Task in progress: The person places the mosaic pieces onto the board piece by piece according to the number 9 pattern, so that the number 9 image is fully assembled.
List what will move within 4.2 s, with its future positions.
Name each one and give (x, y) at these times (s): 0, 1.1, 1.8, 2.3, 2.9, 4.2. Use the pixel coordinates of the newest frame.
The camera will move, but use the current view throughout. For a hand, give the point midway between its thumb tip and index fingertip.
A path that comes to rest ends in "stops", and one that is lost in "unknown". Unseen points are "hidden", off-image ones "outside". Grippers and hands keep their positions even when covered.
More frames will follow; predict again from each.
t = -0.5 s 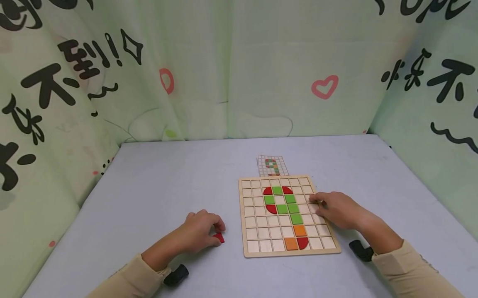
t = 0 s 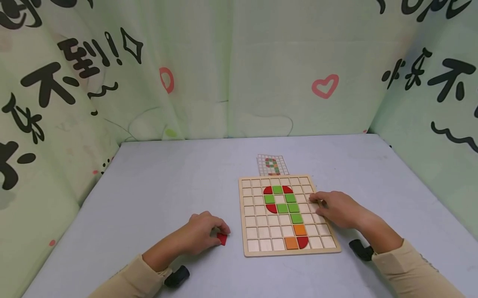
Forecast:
red quarter-circle mosaic tile: (222, 238) (223, 238) (228, 239) (237, 237) (251, 235) (268, 234)
left hand: (231, 237) (233, 238) (238, 238) (247, 236) (259, 233) (277, 233)

